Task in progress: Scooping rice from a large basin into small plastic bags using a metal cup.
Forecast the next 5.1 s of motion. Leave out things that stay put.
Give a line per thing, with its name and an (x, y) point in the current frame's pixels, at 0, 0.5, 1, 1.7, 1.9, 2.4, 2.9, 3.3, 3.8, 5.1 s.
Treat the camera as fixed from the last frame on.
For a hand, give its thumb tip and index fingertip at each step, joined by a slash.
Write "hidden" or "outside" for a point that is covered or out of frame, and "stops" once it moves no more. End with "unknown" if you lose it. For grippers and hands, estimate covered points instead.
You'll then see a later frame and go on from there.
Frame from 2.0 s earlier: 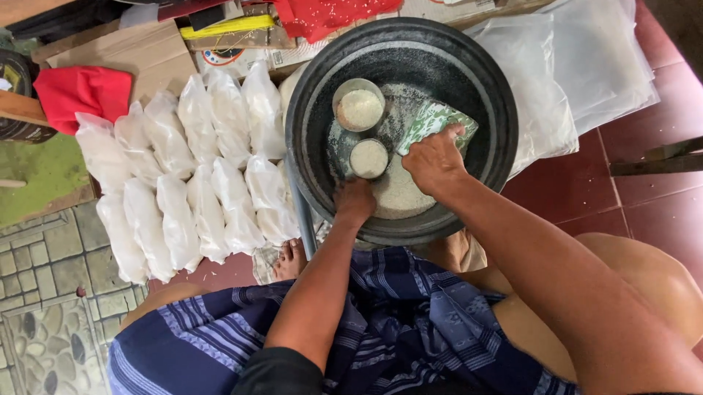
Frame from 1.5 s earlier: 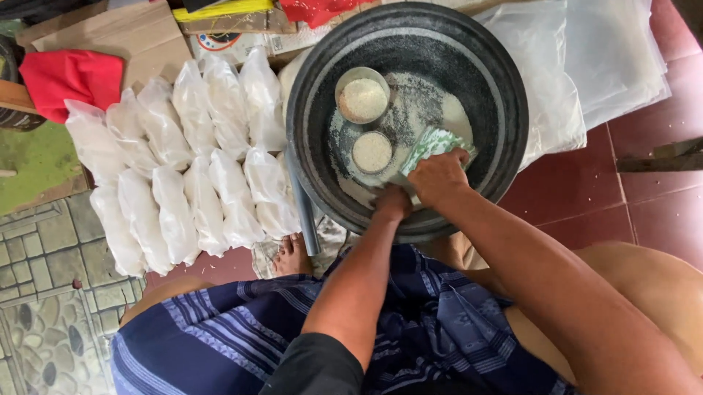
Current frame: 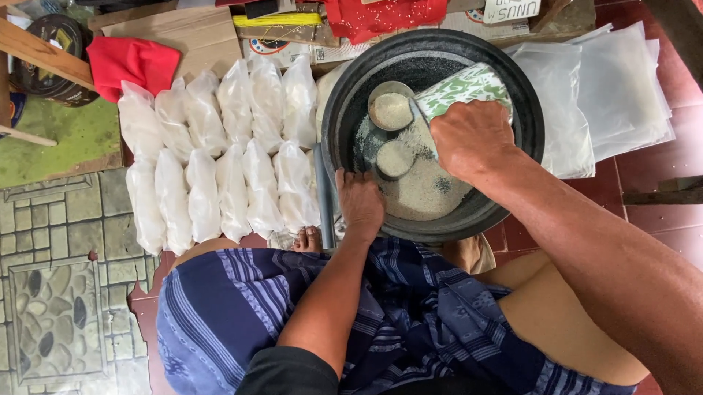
green and white enamel mug: (461, 101) (443, 104) (460, 130) (469, 131) stops
small metal cup: (394, 159) (394, 159) (394, 159) (394, 159) (394, 159) (391, 157) (394, 162) (414, 162) (420, 157) (455, 120)
left hand: (373, 181)/(367, 175) (372, 180)/(367, 176) (371, 178)/(366, 172) (372, 181)/(367, 172) (371, 182)/(367, 174) (371, 181)/(368, 173) (371, 179)/(368, 171) (374, 173)/(369, 163) (399, 143)/(401, 136) (338, 157)/(316, 142)
right hand: (456, 138)/(457, 143) (450, 141)/(447, 148) (481, 134)/(486, 139) (430, 162)/(449, 138) (392, 182)/(418, 143) (372, 173)/(401, 134) (384, 176)/(404, 139) (402, 179)/(427, 140) (402, 182)/(432, 139) (474, 123)/(483, 125)

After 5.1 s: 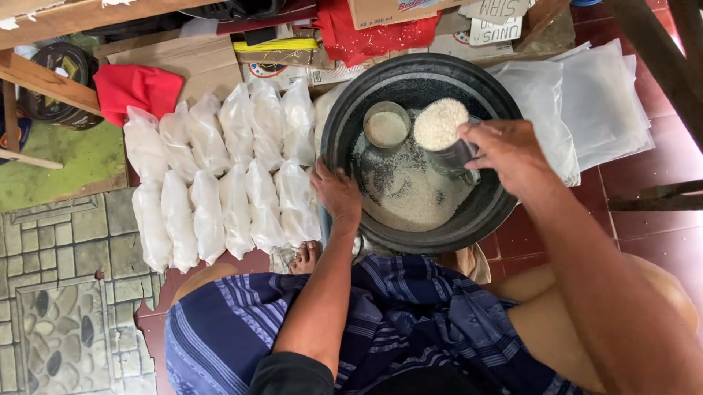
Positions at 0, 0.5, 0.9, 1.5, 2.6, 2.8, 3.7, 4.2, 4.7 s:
small metal cup: (446, 129) (444, 107) (443, 97) (449, 84) (442, 71) (437, 68) (442, 58) (450, 44) (441, 41)
left hand: (337, 168)/(316, 155) (335, 189)/(309, 165) stops
right hand: (462, 132)/(472, 133) (461, 105)/(468, 102) (451, 94)/(466, 94) (460, 85)/(475, 83) (445, 71)/(459, 67) (439, 68)/(452, 65) (438, 59)/(450, 55) (447, 52)/(462, 46) (433, 58)/(451, 48)

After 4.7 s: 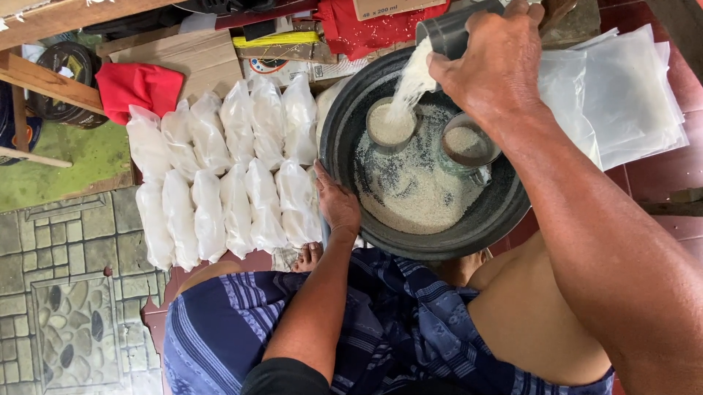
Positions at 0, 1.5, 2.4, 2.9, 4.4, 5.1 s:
small metal cup: (450, 37) (439, 33) (427, 45) (424, 38) (432, 45) (438, 207)
right hand: (441, 55)/(461, 44) (433, 54)/(452, 43) (429, 64)/(439, 52) (421, 57)/(444, 49) (444, 62)/(443, 46) (449, 195)/(457, 197)

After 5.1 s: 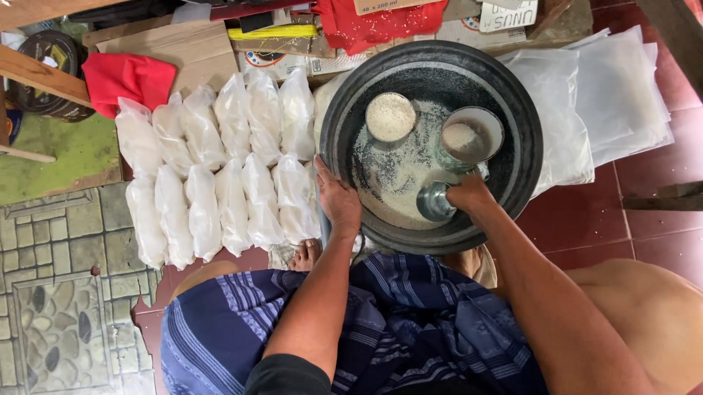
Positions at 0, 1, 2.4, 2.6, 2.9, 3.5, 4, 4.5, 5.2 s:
large metal cup: (390, 118) (386, 114) (394, 189) stops
clear plastic bag: (558, 115) (558, 115) (558, 115) (580, 110) (588, 108) outside outside (628, 141) (366, 114)
left hand: (337, 181)/(310, 157) (333, 182)/(309, 158) (332, 184)/(310, 158) (334, 180)/(311, 155) (335, 181)/(313, 156) (343, 178)/(317, 155) (391, 126)/(388, 101) (413, 150)/(423, 117) (303, 155)/(308, 140)
right hand: (448, 189)/(455, 191) (387, 151)/(402, 112) (585, 197)/(579, 181) (542, 190)/(544, 213) (533, 189)/(538, 200) outside outside outside (415, 144)/(439, 96)

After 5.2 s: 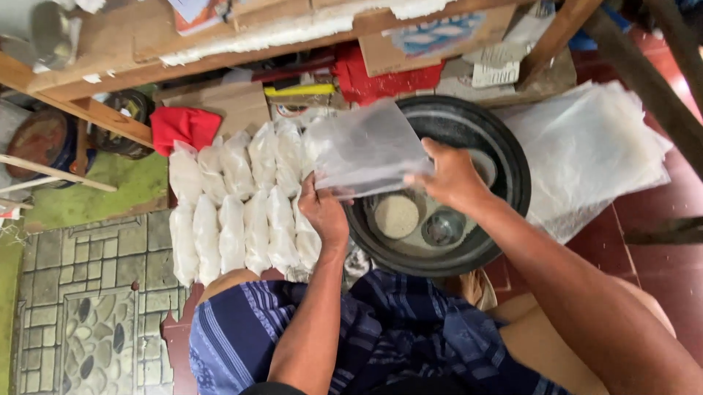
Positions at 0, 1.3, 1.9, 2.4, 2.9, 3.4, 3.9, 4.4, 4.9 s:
large metal cup: (397, 216) (397, 216) (398, 210) (397, 209) (430, 191) (440, 221) (440, 217) (446, 217) (506, 245)
clear plastic bag: (368, 148) (388, 141) (386, 141) (387, 141) (412, 116) (423, 143) (422, 141) (426, 144) (455, 173)
left hand: (319, 181)/(324, 169) (372, 202)/(377, 197) (380, 200)/(378, 194) (379, 207)/(380, 211) (404, 177)/(394, 184) (421, 219)/(410, 214) (414, 207)/(415, 200) (420, 205)/(428, 206) (463, 233)/(488, 228)
right hand: (409, 174)/(430, 138) (419, 204)/(414, 207) (424, 197)/(417, 200) (419, 206)/(415, 202) (454, 190)/(448, 194) (463, 215)/(456, 222) (459, 211)/(454, 211) (464, 209)/(463, 205) (527, 210)/(510, 227)

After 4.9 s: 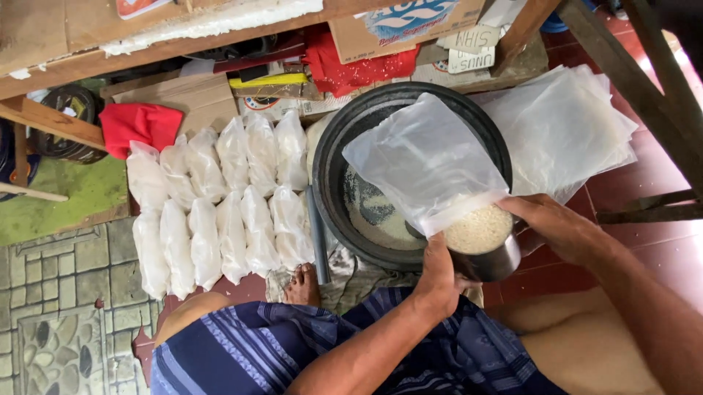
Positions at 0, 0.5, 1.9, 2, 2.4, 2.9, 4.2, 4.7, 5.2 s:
large metal cup: (481, 238) (463, 217) (432, 183) (432, 183) (428, 176) (427, 171) (428, 142) (427, 140) (429, 137)
clear plastic bag: (426, 165) (404, 154) (394, 158) (394, 158) (389, 156) (391, 153) (391, 139) (390, 140) (389, 133)
left hand: (437, 228)/(463, 220) (417, 209)/(442, 213) (387, 173)/(413, 189) (385, 174)/(413, 189) (381, 175)/(395, 191) (381, 175)/(388, 185) (377, 172)/(381, 189) (366, 175)/(371, 153) (367, 161)/(368, 130)
right hand: (500, 200)/(484, 218) (473, 180)/(468, 199) (423, 146)/(433, 155) (424, 146)/(435, 156) (414, 141)/(421, 151) (413, 140)/(435, 135) (425, 116)/(448, 115) (424, 115)/(446, 114) (427, 111)/(454, 104)

